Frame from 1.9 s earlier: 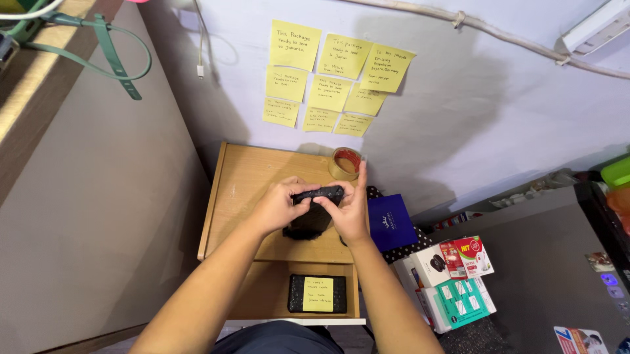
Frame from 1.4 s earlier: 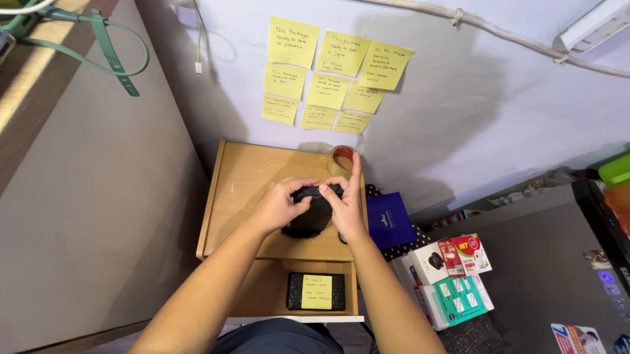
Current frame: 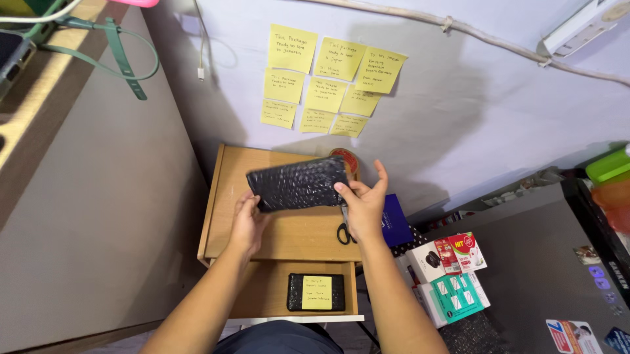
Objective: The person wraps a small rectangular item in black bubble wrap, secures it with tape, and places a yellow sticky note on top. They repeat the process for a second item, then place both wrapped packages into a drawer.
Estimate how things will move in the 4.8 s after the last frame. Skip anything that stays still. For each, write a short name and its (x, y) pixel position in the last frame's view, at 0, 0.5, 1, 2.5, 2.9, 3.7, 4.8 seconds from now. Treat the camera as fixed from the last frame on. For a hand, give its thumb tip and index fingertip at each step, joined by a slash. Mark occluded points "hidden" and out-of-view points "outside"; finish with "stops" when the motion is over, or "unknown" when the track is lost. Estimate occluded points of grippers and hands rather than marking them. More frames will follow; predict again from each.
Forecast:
black bubble-wrapped package: (298, 185) (304, 192) (313, 186) (306, 216) (300, 218) stops
left hand: (256, 199)/(255, 190) (264, 196)/(253, 173) (276, 208)/(278, 199) (296, 229)/(297, 207) (293, 231)/(298, 201) (294, 233)/(298, 196) (291, 238)/(300, 227)
right hand: (340, 187)/(373, 164) (329, 180)/(352, 145) (356, 170)/(381, 151) (320, 188)/(338, 152) (303, 218)/(313, 174) (302, 211)/(301, 178) (302, 215)/(301, 178)

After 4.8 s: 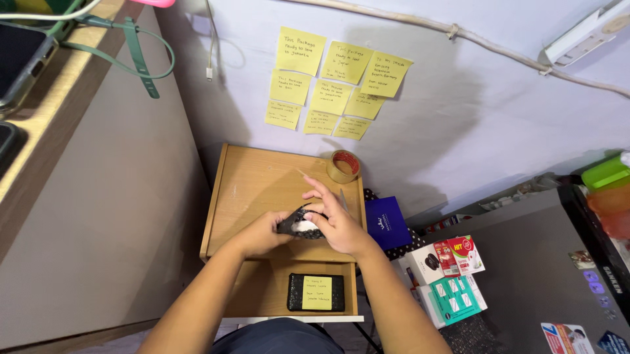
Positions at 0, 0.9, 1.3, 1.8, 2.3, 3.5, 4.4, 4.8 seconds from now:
black bubble-wrapped package: (303, 222) (292, 221) (291, 218) (305, 214) (310, 207) (304, 204) (305, 208) (304, 211)
left hand: (295, 239)/(304, 228) (300, 236)/(298, 199) (303, 235)/(302, 197) (303, 230)/(306, 209) (312, 220)/(302, 200) (285, 209)/(283, 199) (291, 204)/(291, 203) (291, 206)/(288, 182)
right hand: (307, 217)/(306, 180) (298, 228)/(294, 174) (295, 227)/(298, 170) (323, 203)/(352, 146) (336, 214)/(370, 168) (327, 208)/(362, 180) (323, 201)/(356, 175) (322, 207)/(358, 179)

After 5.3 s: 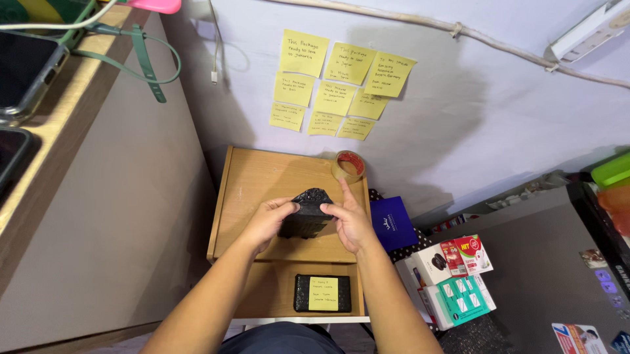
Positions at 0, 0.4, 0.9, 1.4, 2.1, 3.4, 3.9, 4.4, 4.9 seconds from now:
black bubble-wrapped package: (308, 213) (307, 216) (305, 218) (302, 218) (306, 217) (307, 201) stops
left hand: (296, 206)/(307, 203) (301, 207)/(308, 203) (298, 208)/(305, 202) (295, 207)/(305, 202) (296, 217)/(300, 211) (303, 195)/(306, 180) stops
right hand: (324, 208)/(340, 178) (323, 209)/(337, 174) (324, 209)/(343, 170) (317, 224)/(334, 177) (323, 214)/(337, 183) (335, 205)/(328, 198) (318, 202)/(315, 201) (316, 196)/(313, 198) (313, 195)/(316, 207)

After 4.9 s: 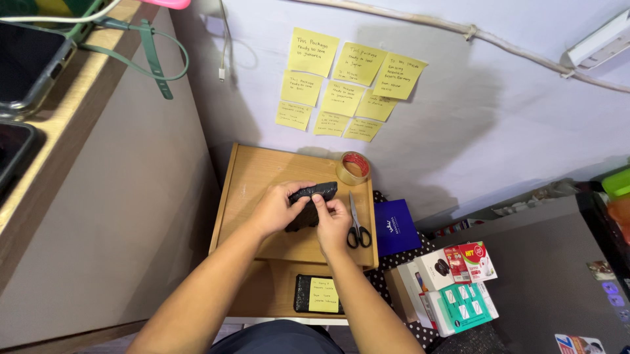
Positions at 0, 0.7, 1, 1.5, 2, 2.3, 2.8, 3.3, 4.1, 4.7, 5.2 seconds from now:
black bubble-wrapped package: (310, 203) (314, 208) (313, 210) (316, 213) (322, 214) (330, 217) (328, 220) (302, 192) stops
yellow sticky note: (399, 77) (399, 77) (399, 77) (399, 77) (399, 77) (399, 77) (399, 77) (399, 77) (399, 96) (300, 210) (302, 197)
left hand: (307, 200)/(312, 184) (310, 204)/(317, 191) (308, 203)/(316, 191) (311, 212)/(318, 198) (312, 212)/(319, 199) (314, 223)/(321, 206) (337, 261)/(333, 232) (288, 240)/(286, 218) (292, 227)/(286, 206) (293, 208)/(290, 214) (288, 202)/(282, 187)
right hand: (317, 197)/(320, 209) (315, 204)/(326, 190) (317, 207)/(326, 190) (331, 196)/(330, 200) (345, 192)/(326, 201) (383, 199)/(349, 203) (340, 222)/(344, 211) (346, 173)/(353, 166) (405, 116)/(402, 118) (311, 217)/(313, 212) (309, 202)/(316, 197)

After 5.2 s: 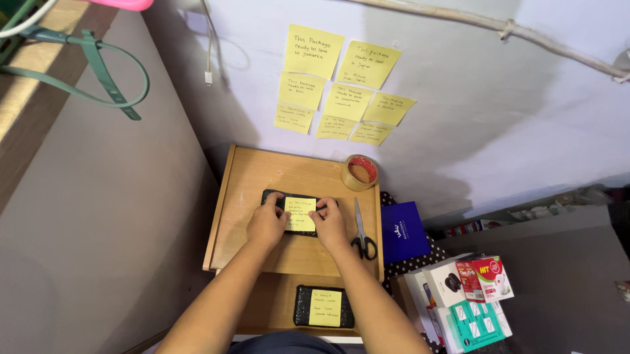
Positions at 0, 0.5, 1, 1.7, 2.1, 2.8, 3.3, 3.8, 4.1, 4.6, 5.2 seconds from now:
roll of packing tape: (360, 173) (360, 173) (360, 173) (360, 173) (360, 173) (360, 173) (359, 168) (335, 201) (346, 221) (348, 231) (348, 241)
left hand: (287, 214)/(281, 197) (287, 213)/(283, 198) (290, 219)/(294, 202) (288, 226)/(294, 199) (284, 229)/(288, 198) (280, 201)/(279, 181) (306, 225)/(307, 203) (349, 226)/(329, 168) (363, 238)/(351, 214) (365, 246)/(352, 195) (362, 206)/(368, 201)
right hand: (310, 212)/(318, 206) (308, 214)/(310, 204) (307, 214)/(305, 202) (294, 230)/(304, 204) (301, 232)/(312, 205) (346, 184)/(355, 176) (337, 161)/(341, 159) (350, 191)/(347, 190) (366, 207)/(365, 208) (369, 216)/(366, 214) (374, 220)/(368, 214)

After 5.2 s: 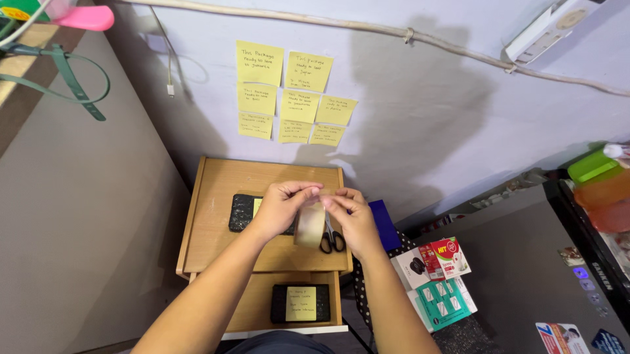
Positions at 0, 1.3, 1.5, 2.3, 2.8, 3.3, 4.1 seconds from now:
roll of packing tape: (309, 226) (293, 220) (293, 220) (299, 226) (299, 226) (285, 217) (294, 209)
black-handled scissors: (330, 233) (366, 196) (374, 210) (357, 204) (357, 203) (353, 214) (320, 232)
left hand: (315, 190)/(321, 186) (294, 166)/(306, 174) (298, 166)/(310, 177) (312, 175)/(322, 186) (313, 174)/(323, 185) (297, 168)/(307, 173) (295, 164)/(307, 168)
right hand: (328, 203)/(324, 199) (365, 225)/(365, 212) (380, 240)/(375, 220) (372, 228)/(376, 221) (373, 221)/(379, 220) (357, 232)/(371, 233) (316, 236)/(329, 231)

